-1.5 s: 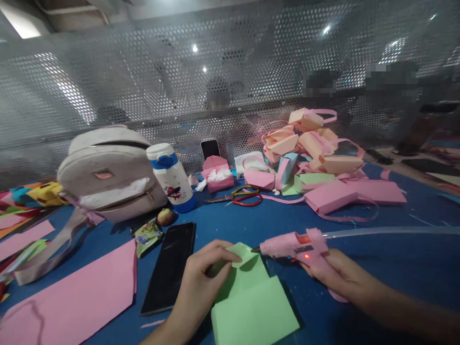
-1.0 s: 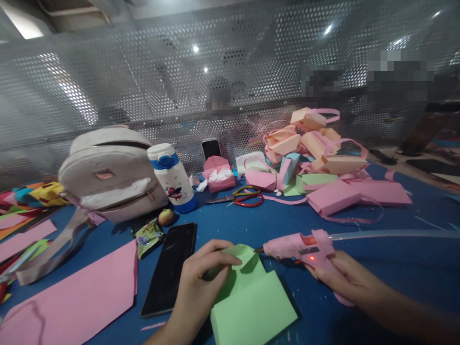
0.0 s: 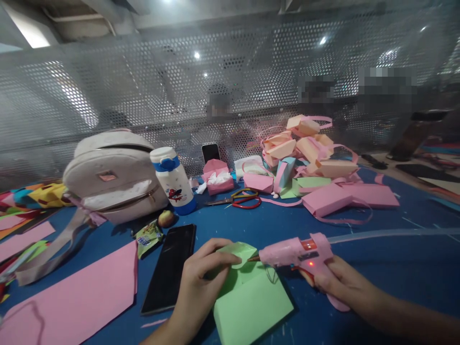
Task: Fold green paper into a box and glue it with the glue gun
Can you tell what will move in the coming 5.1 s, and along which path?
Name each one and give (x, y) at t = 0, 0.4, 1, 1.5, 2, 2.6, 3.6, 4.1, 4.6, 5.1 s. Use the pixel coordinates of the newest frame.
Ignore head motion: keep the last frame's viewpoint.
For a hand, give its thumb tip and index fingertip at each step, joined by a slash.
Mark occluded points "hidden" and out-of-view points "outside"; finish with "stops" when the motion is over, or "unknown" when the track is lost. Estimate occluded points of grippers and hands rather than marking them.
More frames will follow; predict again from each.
green paper box: (249, 292) (251, 293) (250, 291) (249, 292) (248, 295) (251, 299) (250, 297) (250, 297) (252, 296) (260, 303)
pink glue gun: (304, 254) (301, 255) (305, 250) (308, 246) (306, 248) (303, 260) (309, 251) (311, 251) (313, 248) (306, 249)
right hand: (308, 272)/(300, 279) (305, 272)/(297, 279) (311, 263)/(300, 269) (313, 260)/(304, 268) (310, 263)/(300, 271) (303, 281)/(279, 270) (311, 265)/(304, 273) (314, 264)/(296, 261) (316, 261)/(311, 276) (314, 261)/(310, 279)

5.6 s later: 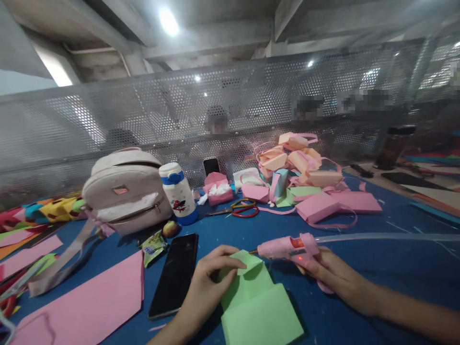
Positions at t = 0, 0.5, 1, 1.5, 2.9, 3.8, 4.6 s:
green paper box: (257, 302) (258, 303) (257, 302) (255, 301) (252, 297) (248, 295) (248, 296)
left hand: (237, 266)/(247, 271) (235, 267)/(247, 271) (234, 268)/(246, 270) (233, 265)/(245, 269) (232, 262)/(244, 267) (229, 260)/(242, 263) (231, 260)/(239, 262)
right hand: (299, 258)/(309, 279) (299, 259)/(314, 279) (299, 258)/(313, 277) (300, 260)/(314, 280) (301, 259)/(303, 279) (303, 257)/(311, 279) (302, 251)/(299, 271)

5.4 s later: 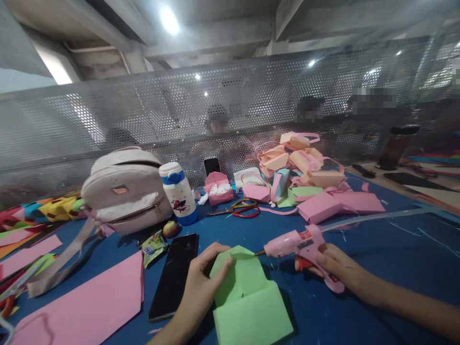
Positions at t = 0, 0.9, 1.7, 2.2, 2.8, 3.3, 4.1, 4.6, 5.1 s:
green paper box: (249, 298) (248, 297) (246, 299) (245, 304) (244, 311) (247, 323) (255, 333) (261, 323) (262, 329)
pink glue gun: (302, 245) (303, 246) (299, 233) (321, 232) (342, 256) stops
left hand: (233, 257)/(234, 257) (231, 257)/(231, 264) (230, 254)/(230, 262) (231, 257)/(230, 263) (229, 262)/(229, 265) (225, 273)/(225, 278) (222, 277)/(222, 283) (234, 290)/(235, 294) (229, 293)/(236, 305)
right hand: (311, 252)/(295, 270) (308, 253)/(297, 268) (303, 238)/(300, 253) (315, 236)/(324, 246) (356, 268)/(352, 256) (263, 290)/(257, 267) (252, 277)/(254, 278) (256, 283)/(258, 289) (251, 290)/(257, 294)

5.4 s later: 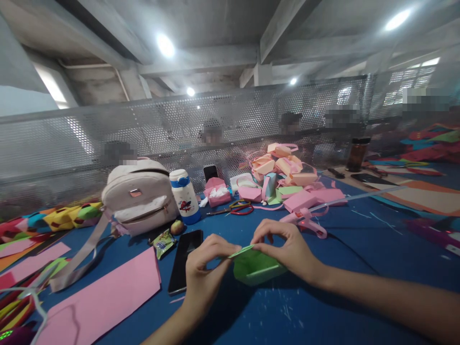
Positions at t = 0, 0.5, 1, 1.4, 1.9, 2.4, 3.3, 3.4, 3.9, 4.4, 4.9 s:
left hand: (236, 252)/(240, 256) (236, 249)/(238, 258) (238, 254)/(242, 261) (236, 255)/(241, 263) (236, 257)/(242, 263) (237, 258)/(243, 261) (238, 258)/(243, 262) (238, 259)/(243, 262) (238, 258)/(243, 261) (240, 259)/(244, 263) (239, 259)/(245, 265)
right hand: (249, 244)/(254, 248) (249, 243)/(254, 248) (248, 255)/(250, 254) (248, 255)/(250, 256) (248, 257)/(249, 257) (248, 257)/(249, 257) (249, 258)/(249, 260) (248, 257)/(249, 260) (250, 256)/(250, 259) (249, 258)/(250, 261) (247, 264)/(248, 264)

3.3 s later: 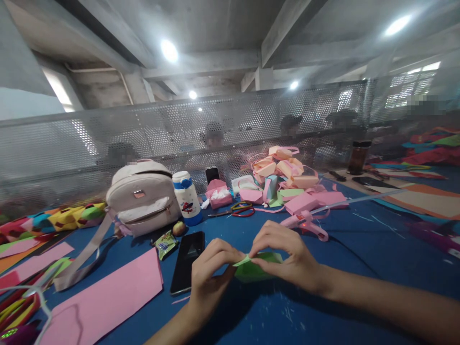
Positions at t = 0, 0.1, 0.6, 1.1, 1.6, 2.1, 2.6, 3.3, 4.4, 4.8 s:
right hand: (251, 259)/(251, 261) (251, 258)/(252, 260) (252, 256)/(252, 260) (251, 259)/(252, 262) (249, 264)/(251, 265) (250, 267)/(251, 268) (249, 270)/(250, 270) (250, 265)/(252, 265) (255, 249)/(256, 252) (256, 245)/(258, 250)

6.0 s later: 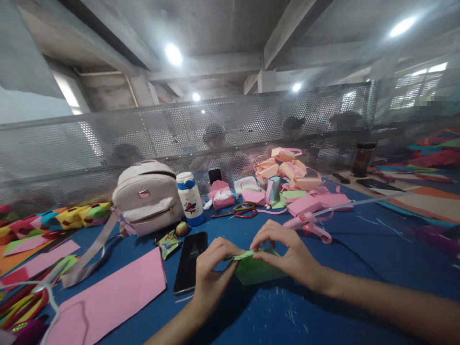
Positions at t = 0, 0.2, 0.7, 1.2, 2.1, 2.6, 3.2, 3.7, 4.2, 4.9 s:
green paper box: (258, 267) (258, 267) (243, 260) (239, 262) (228, 249) (231, 251) (235, 259) (237, 258) (235, 262) (237, 253)
left hand: (240, 256)/(246, 261) (244, 255)/(248, 253) (234, 244)/(237, 257) (231, 242)/(242, 235) (224, 250)/(229, 226) (225, 247)/(231, 226) (231, 255)/(239, 234) (233, 259)/(243, 238) (232, 258)/(244, 241) (229, 250)/(242, 232)
right hand: (251, 253)/(254, 253) (256, 248)/(256, 247) (259, 237)/(255, 231) (252, 254)/(257, 256) (247, 238)/(254, 242) (234, 335)/outside (242, 253)/(234, 251) (238, 240)/(237, 243) (231, 246)/(233, 247) (331, 228)/(337, 237)

